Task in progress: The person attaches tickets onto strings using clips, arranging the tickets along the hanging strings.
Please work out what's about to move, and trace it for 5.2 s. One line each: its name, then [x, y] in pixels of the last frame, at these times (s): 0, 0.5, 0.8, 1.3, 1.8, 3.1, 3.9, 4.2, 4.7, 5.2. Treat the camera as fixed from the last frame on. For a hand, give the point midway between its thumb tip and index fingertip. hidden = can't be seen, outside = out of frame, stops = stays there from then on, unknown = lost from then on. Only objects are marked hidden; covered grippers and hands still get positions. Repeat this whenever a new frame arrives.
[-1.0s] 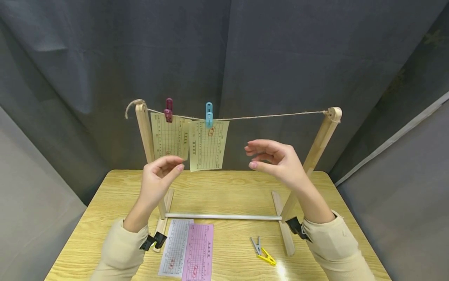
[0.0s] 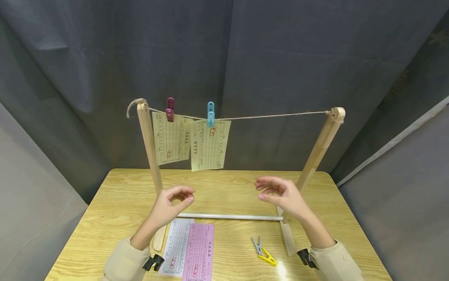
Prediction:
left hand: [201, 195] [203, 207] [202, 213] [199, 220] [200, 224] [200, 228] stops
right hand: [263, 187] [271, 202] [278, 210] [284, 225] [279, 236] [265, 252] [267, 249] stops

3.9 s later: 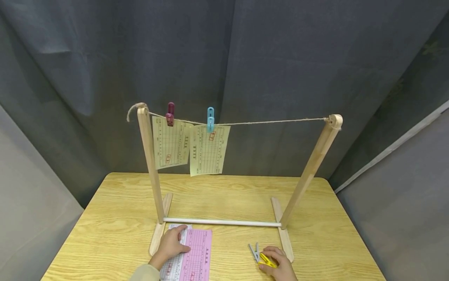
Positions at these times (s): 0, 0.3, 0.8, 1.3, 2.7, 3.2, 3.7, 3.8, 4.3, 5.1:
pink ticket: [196, 257] [196, 257] [197, 257] [196, 255] [198, 252] [204, 249] [208, 245] [210, 244] [218, 235] [227, 216]
yellow clip: [268, 261] [268, 260] [268, 260] [268, 259] [276, 250] [276, 242] [277, 234] [276, 233] [277, 221] [277, 204]
left hand: [197, 234] [197, 235] [197, 233] [197, 235] [197, 238] [202, 236] [206, 230] [207, 228] [214, 219] [221, 201]
right hand: [265, 255] [266, 254] [266, 254] [266, 253] [277, 237] [280, 229] [281, 222] [280, 220] [280, 210] [282, 195]

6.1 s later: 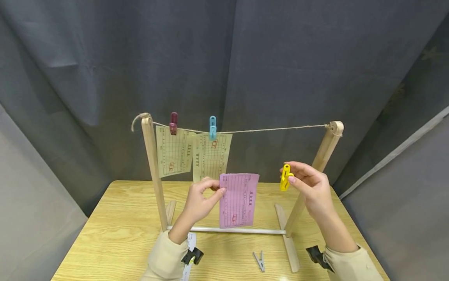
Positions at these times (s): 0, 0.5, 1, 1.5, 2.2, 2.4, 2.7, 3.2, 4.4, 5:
pink ticket: [238, 201] [242, 192] [244, 185] [247, 177] [249, 169] stops
yellow clip: [286, 177] [286, 163] [286, 149] [284, 135] [271, 121] [268, 120] [262, 117] [257, 118] [253, 128] [252, 127]
left hand: [230, 188] [234, 180] [235, 173] [238, 165] [241, 154] [241, 152] stops
right hand: [291, 170] [293, 156] [294, 143] [291, 130] [278, 118] [274, 115] [268, 113] [264, 113] [260, 123] [259, 122]

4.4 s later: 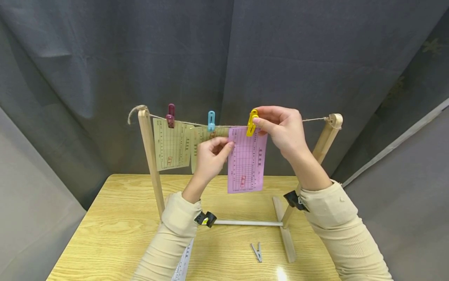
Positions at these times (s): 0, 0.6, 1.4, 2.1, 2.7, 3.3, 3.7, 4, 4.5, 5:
left hand: [239, 144] [240, 144] [238, 145] [228, 153] [215, 174] [200, 193] [192, 200] [188, 205] [186, 213] [187, 218]
right hand: [259, 117] [258, 116] [277, 121] [289, 150] [288, 170] [284, 187] [280, 197] [277, 203] [273, 215] [269, 226]

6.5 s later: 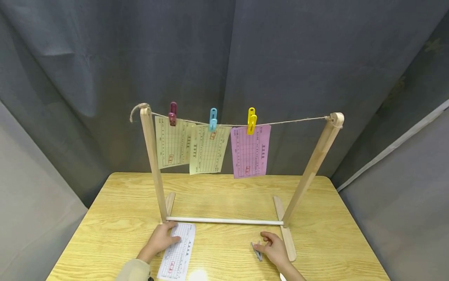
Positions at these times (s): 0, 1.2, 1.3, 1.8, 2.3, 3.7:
white ticket: [177, 251] [181, 253] [181, 253] [183, 254] [186, 253] [198, 245]
gray clip: [257, 251] [261, 251] [261, 250] [264, 250] [262, 246] [269, 236]
left hand: [188, 228] [188, 233] [188, 234] [186, 233] [188, 233] [200, 227]
right hand: [263, 237] [261, 241] [262, 242] [266, 238] [266, 235] [273, 225]

